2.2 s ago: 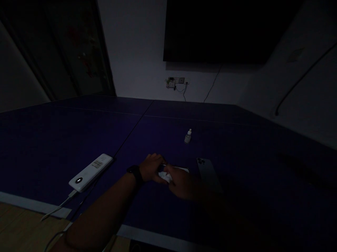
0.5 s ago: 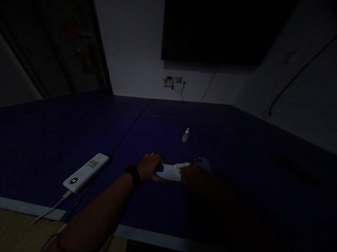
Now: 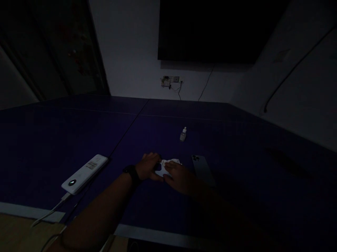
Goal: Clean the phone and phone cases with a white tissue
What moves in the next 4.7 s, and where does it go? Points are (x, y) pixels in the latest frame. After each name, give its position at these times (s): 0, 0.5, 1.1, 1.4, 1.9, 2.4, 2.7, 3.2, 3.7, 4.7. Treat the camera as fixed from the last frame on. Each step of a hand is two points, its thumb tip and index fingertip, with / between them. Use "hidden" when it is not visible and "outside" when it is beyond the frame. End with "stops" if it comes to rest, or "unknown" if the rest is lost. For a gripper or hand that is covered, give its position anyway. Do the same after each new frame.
white tissue: (166, 165) (178, 165) (176, 167) (163, 163) (168, 166) (166, 166) (162, 166) (164, 167) (168, 165) (175, 164)
right hand: (165, 175)/(162, 170) (177, 172)/(178, 172) (178, 177)/(169, 176) (166, 182)/(155, 184) (172, 179)/(164, 181) (170, 179)/(164, 181) (167, 183)/(157, 182) (171, 184)/(162, 180) (167, 180)/(166, 170) (177, 167)/(174, 170)

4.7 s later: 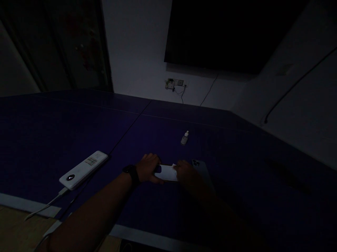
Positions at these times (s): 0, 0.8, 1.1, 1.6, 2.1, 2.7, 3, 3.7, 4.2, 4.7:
white phone case: (169, 173) (166, 174) (167, 173) (165, 173) (159, 173) (160, 173) (162, 174) (162, 175) (167, 173) (167, 173)
white tissue: (174, 167) (165, 167) (167, 166) (162, 169) (156, 172) (156, 171) hidden hidden hidden hidden
left hand: (164, 184)/(160, 167) (165, 185)/(160, 167) (164, 185)/(160, 167) (158, 188)/(159, 167) stops
right hand: (177, 170)/(173, 173) (174, 175)/(163, 173) (174, 175)/(163, 172) (167, 180)/(156, 179) (162, 177)/(154, 176) (162, 179)/(155, 178) (166, 178)/(156, 177) (165, 173)/(156, 168) (172, 171)/(165, 170) (175, 174)/(164, 170)

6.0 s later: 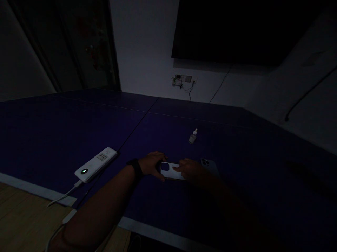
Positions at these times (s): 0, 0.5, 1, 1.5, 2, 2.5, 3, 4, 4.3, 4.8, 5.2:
right hand: (182, 174)/(170, 170) (179, 177)/(167, 178) (175, 177)/(162, 176) (176, 174)/(168, 179) (176, 174)/(167, 177) (181, 174)/(174, 179) (181, 174)/(172, 176) (182, 170)/(173, 170) (184, 171)/(175, 171) (182, 173)/(173, 173) (185, 172)/(176, 171)

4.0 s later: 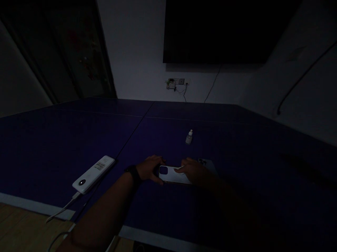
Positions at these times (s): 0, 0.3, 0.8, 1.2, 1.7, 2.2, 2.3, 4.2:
right hand: (181, 173)/(172, 173) (183, 173)/(174, 174) (181, 176)/(172, 176) (183, 174)/(175, 174) (186, 175)/(179, 175) stops

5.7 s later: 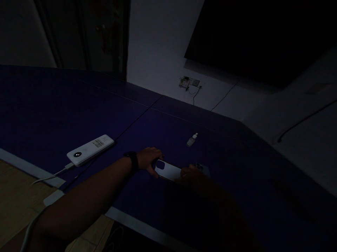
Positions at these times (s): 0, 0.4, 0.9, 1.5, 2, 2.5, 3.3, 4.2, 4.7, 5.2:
right hand: (181, 180)/(177, 182) (182, 179)/(174, 181) (181, 178)/(170, 178) (185, 180)/(170, 175) (180, 181)/(167, 179) (181, 181)/(167, 179) (185, 180)/(170, 176) (180, 182)/(166, 178) (180, 178)/(166, 174) (187, 178)/(176, 174)

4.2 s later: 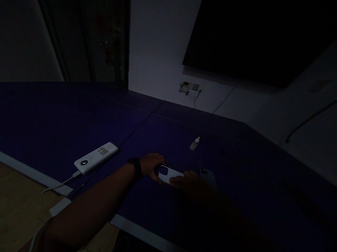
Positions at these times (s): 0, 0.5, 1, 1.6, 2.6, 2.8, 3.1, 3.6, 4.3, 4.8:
white phone case: (173, 176) (173, 177) (174, 178) (173, 188) (175, 190) (172, 194) stops
white tissue: hidden hidden hidden (190, 195) (175, 212) (182, 209) hidden hidden hidden hidden
left hand: (161, 188)/(165, 168) (160, 189)/(165, 169) (162, 188)/(166, 169) (172, 162)/(174, 162) (171, 222)/(177, 166) (166, 240)/(175, 167) (167, 239)/(177, 169) stops
right hand: (184, 188)/(169, 184) (184, 184)/(170, 180) (192, 184)/(179, 180) (198, 200)/(186, 192) (172, 215)/(167, 214) (178, 207)/(174, 208) (176, 184)/(172, 185) (173, 191)/(171, 194) (175, 186)/(172, 188) (174, 191)/(172, 192)

